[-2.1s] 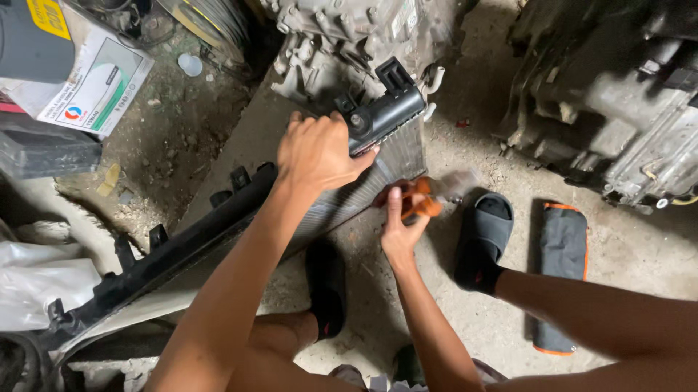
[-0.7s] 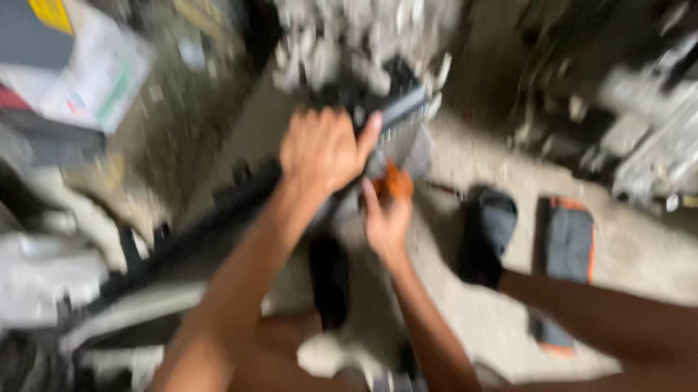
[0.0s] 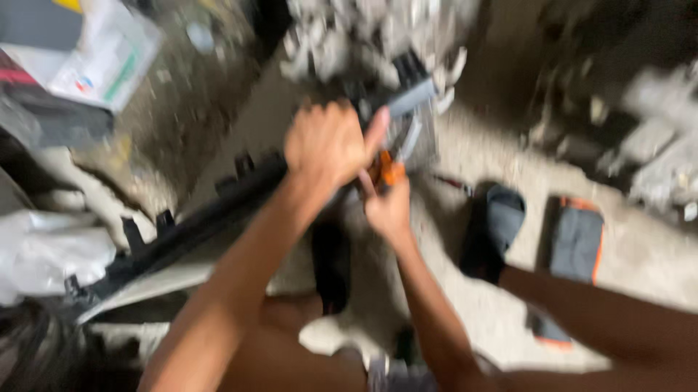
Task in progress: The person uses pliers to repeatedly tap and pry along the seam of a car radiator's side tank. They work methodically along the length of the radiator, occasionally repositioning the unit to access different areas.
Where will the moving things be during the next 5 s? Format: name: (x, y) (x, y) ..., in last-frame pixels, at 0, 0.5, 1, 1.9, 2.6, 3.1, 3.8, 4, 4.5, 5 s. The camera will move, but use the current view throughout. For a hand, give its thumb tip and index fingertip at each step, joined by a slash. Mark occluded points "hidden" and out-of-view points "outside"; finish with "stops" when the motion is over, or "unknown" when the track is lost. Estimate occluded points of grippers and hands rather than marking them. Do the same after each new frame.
car radiator with black plastic tank: (240, 212) (241, 212) (242, 207) (234, 236) (228, 275) (222, 306) (215, 355) (212, 383) outside outside
orange-handled pliers: (390, 170) (400, 173) (402, 183) (397, 211) (392, 225) (389, 245) (385, 285) (423, 328) (456, 376) (441, 340)
left hand: (382, 118)/(339, 136) (387, 116)/(342, 128) (380, 115)/(337, 129) (373, 132)/(342, 154) (383, 163)/(345, 181) (374, 192)/(338, 206) (368, 240)/(336, 249) (369, 266)/(329, 264) (383, 331)/(344, 323) (369, 307)/(332, 290)
right hand: (366, 172)/(373, 173) (370, 175)/(377, 176) (369, 182)/(376, 189) (368, 197)/(372, 198) (364, 229)/(370, 234) (361, 251)/(370, 236) (365, 290)/(367, 298) (382, 308)/(388, 306) (408, 359)/(421, 343) (412, 339)/(412, 332)

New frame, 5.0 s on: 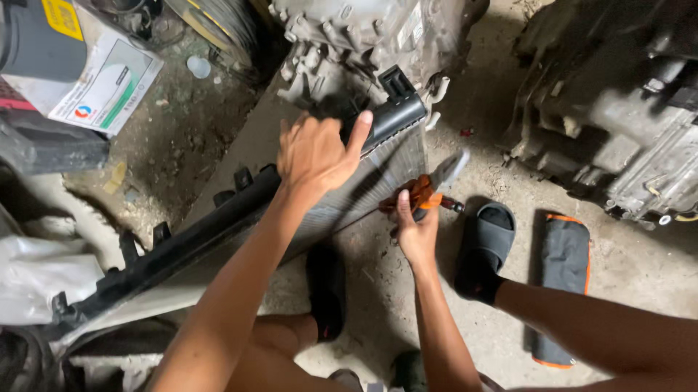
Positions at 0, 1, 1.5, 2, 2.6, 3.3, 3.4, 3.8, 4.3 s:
car radiator with black plastic tank: (238, 220) (204, 269) (214, 246) (218, 241) stops
orange-handled pliers: (428, 193) (384, 224) (373, 231) (375, 215) (373, 230) (368, 231) (361, 220) (379, 217) (370, 214)
left hand: (364, 117)/(334, 133) (330, 176)/(301, 157) (332, 165)/(305, 147) (335, 158)/(305, 142) (338, 155)/(305, 136) (335, 162)/(307, 145) (334, 160)/(306, 146) (337, 158)/(307, 143) (335, 152)/(305, 139)
right hand: (403, 194)/(403, 192) (357, 225)/(357, 224) (344, 218)/(344, 217) (343, 215)/(346, 215) (334, 220)/(341, 214) (335, 222)/(336, 222) (327, 220)/(329, 222) (346, 207)/(346, 206) (339, 213)/(344, 209)

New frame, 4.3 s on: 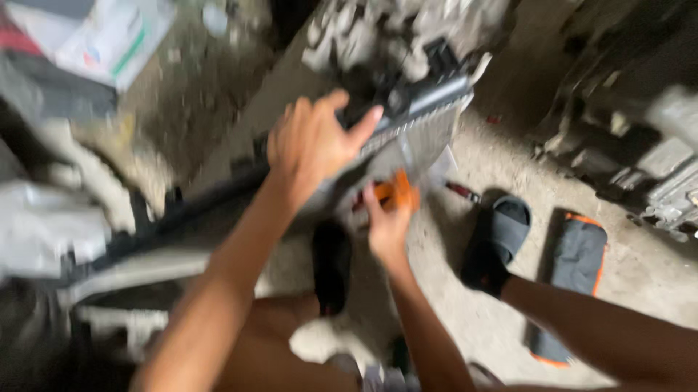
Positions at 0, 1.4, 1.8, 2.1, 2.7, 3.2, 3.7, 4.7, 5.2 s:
car radiator with black plastic tank: (240, 204) (245, 196) (250, 204) (249, 201) (245, 199) (241, 198) (232, 199) (250, 198) (255, 198)
orange-handled pliers: (399, 192) (396, 204) (385, 198) (391, 209) (390, 191) (389, 211) (372, 214) (380, 204) (371, 204)
left hand: (378, 118)/(341, 101) (378, 107)/(342, 89) (382, 110)/(347, 94) (379, 119)/(347, 103) (371, 115)/(339, 101) (364, 117)/(333, 102) (356, 118)/(327, 101) (361, 101)/(343, 107) (361, 105)/(347, 118)
right hand: (366, 188)/(371, 184) (354, 185)/(360, 182) (352, 196)/(357, 192) (359, 194)/(364, 192) (355, 185)/(360, 189) (354, 190)/(359, 185) (337, 197)/(339, 190) (354, 195)/(357, 195) (349, 194)/(353, 193)

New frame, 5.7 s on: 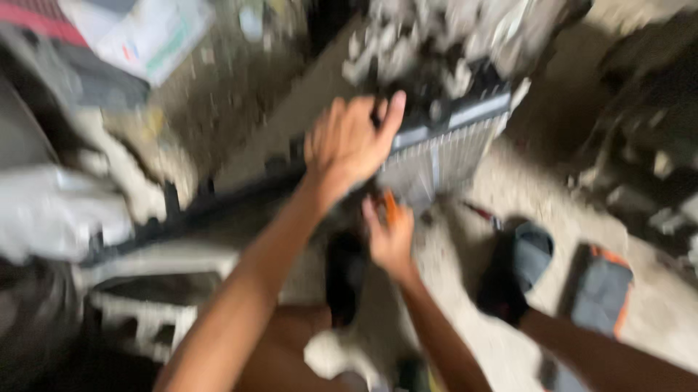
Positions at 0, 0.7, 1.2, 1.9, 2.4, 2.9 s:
car radiator with black plastic tank: (278, 196) (301, 222) (341, 245) (377, 295) (378, 360) (363, 369)
orange-handled pliers: (390, 207) (393, 215) (419, 228) (448, 293) (442, 346) (403, 345)
left hand: (402, 102)/(383, 123) (435, 120)/(407, 141) (478, 146)/(444, 163) (518, 207)/(478, 203) (545, 267)/(499, 262) (484, 301)/(455, 295)
right hand: (365, 200)/(368, 197) (374, 217)/(379, 217) (403, 226)/(410, 231) (422, 284)/(424, 280) (425, 327)/(432, 313) (384, 342)/(391, 330)

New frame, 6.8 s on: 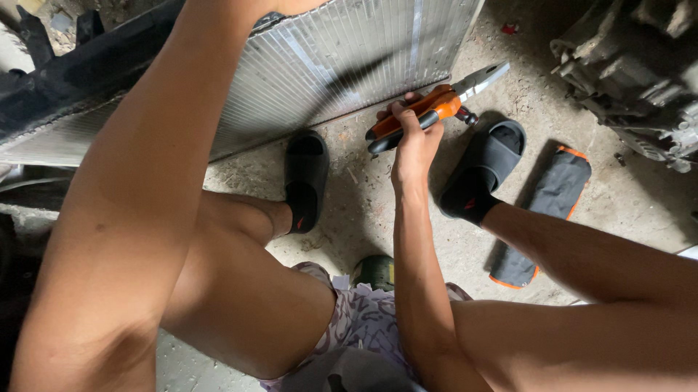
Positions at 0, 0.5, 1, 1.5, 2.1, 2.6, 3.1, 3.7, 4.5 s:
car radiator with black plastic tank: hidden (254, 75) (271, 69) (275, 66) (281, 72) (279, 77) (281, 72) (282, 63) (288, 67)
orange-handled pliers: (438, 105) (467, 69) (522, 58) (531, 28) (534, 24) (544, 20) (548, 36) (521, 62) (534, 18)
right hand: (401, 107)/(405, 96) (437, 115)/(456, 82) (506, 115)/(505, 98) (508, 94)/(506, 73) (524, 79)/(506, 64) (537, 62)/(516, 63) (539, 120)/(523, 41) (522, 134)/(497, 88) (523, 85)/(507, 36)

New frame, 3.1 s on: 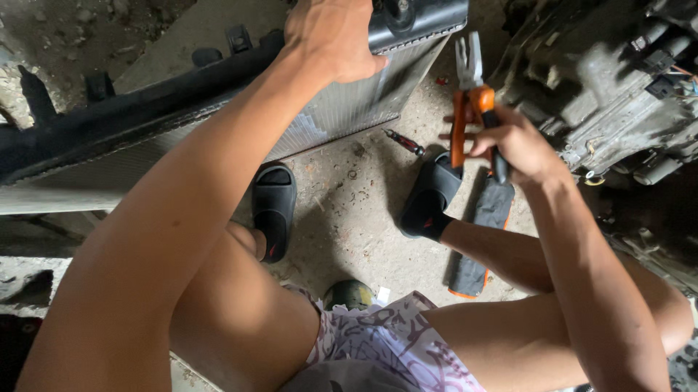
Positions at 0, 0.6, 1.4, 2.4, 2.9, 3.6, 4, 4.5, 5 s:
car radiator with black plastic tank: (291, 120) (296, 113) (299, 116) (299, 116) (305, 111) (303, 112) (303, 113) (301, 106) (314, 97)
orange-handled pliers: (477, 100) (461, 115) (466, 88) (471, 97) (464, 106) (460, 87) (463, 85) (469, 112) (467, 116)
left hand: (380, 61)/(354, 17) (387, 60)/(368, 15) (388, 59)/(369, 13) (388, 57)/(374, 4) (388, 59)/(379, 7) (387, 56)/(365, 13) (385, 55)/(364, 16) (396, 51)/(368, 5) (416, 41)/outside
right hand: (478, 152)/(461, 102) (467, 161)/(447, 131) (464, 130)/(449, 98) (478, 146)/(458, 117) (464, 158)/(455, 133) (456, 136)/(447, 115) (463, 131)/(452, 116) (479, 160)/(460, 129) (477, 165)/(457, 144)

